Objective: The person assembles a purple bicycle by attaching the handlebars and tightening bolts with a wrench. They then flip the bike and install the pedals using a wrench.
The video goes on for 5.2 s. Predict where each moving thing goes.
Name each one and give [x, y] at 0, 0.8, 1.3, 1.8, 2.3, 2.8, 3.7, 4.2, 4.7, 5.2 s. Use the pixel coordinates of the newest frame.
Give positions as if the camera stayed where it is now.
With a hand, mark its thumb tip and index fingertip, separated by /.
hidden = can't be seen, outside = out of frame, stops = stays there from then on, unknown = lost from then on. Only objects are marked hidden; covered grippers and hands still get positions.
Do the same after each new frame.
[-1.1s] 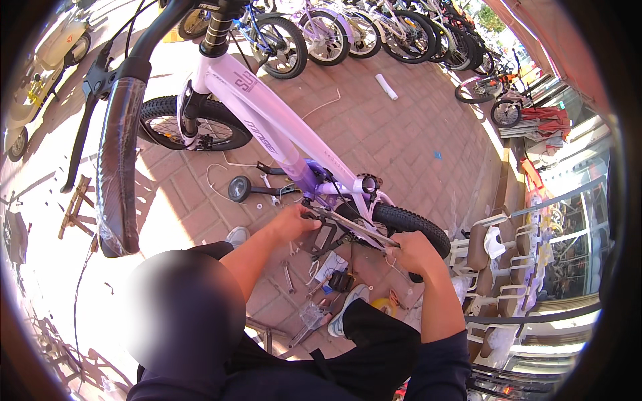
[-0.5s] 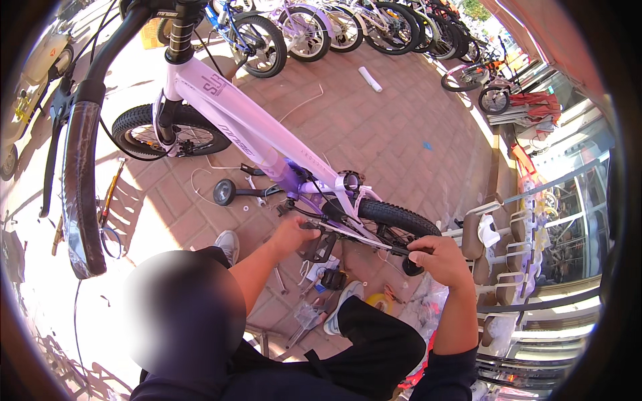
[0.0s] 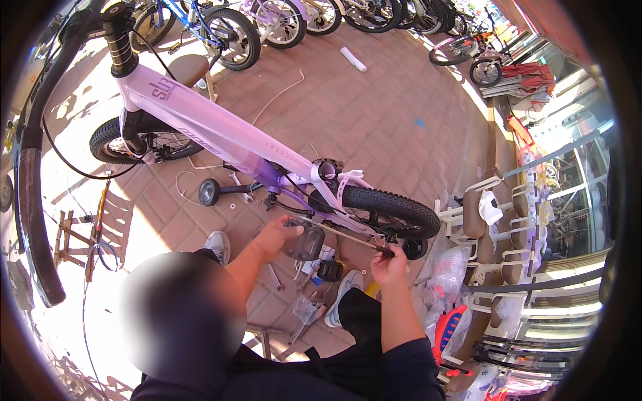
long metal pedal wrench with black grip: [347, 238] [316, 240] [335, 245] [356, 240] [371, 236] [334, 235] [341, 215] [284, 210] [355, 220] [344, 217]
black bicycle pedal: [305, 242] [308, 246] [308, 249] [312, 245] [320, 249] [300, 244] [277, 232] [224, 226] stops
purple bicycle: [256, 160] [256, 160] [256, 160] [256, 160] [256, 160] [256, 160] [256, 160] [258, 151] [229, 146] [235, 149]
left hand: [302, 229]/[301, 223] [300, 233]/[313, 235] [301, 235]/[307, 233] [309, 234]/[309, 229] [318, 238]/[315, 235] [299, 238]/[292, 233] [277, 218]/[277, 215] [186, 127]/[168, 130] [172, 95]/[159, 103] [172, 93]/[170, 95]
right hand: [391, 242]/[386, 244] [317, 238]/[313, 240] [356, 243]/[351, 245] [397, 240]/[390, 244] [408, 229]/[413, 236] [348, 235]/[362, 237] [378, 207]/[387, 214] [275, 204]/[285, 209] [404, 214]/[404, 220] [406, 204]/[392, 216]

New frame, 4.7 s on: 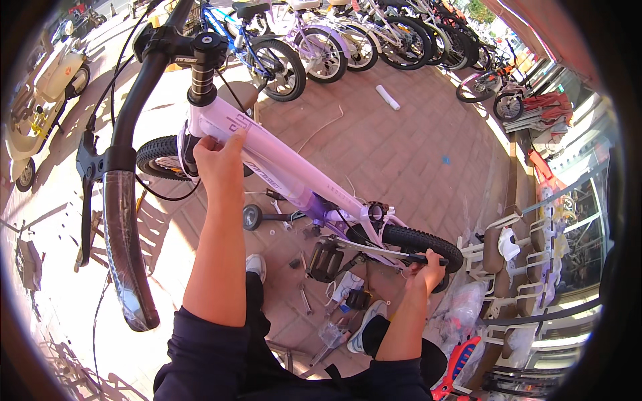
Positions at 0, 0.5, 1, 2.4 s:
long metal pedal wrench with black grip: [388, 253] [384, 250] [397, 269] [335, 249]
left hand: [239, 127]/[221, 131] [237, 124]/[231, 124] [233, 125]/[229, 127] [245, 122]/[237, 125]
right hand: [431, 248]/[431, 254] [436, 241]/[425, 250] [444, 263]/[437, 276] [330, 242]/[329, 250]

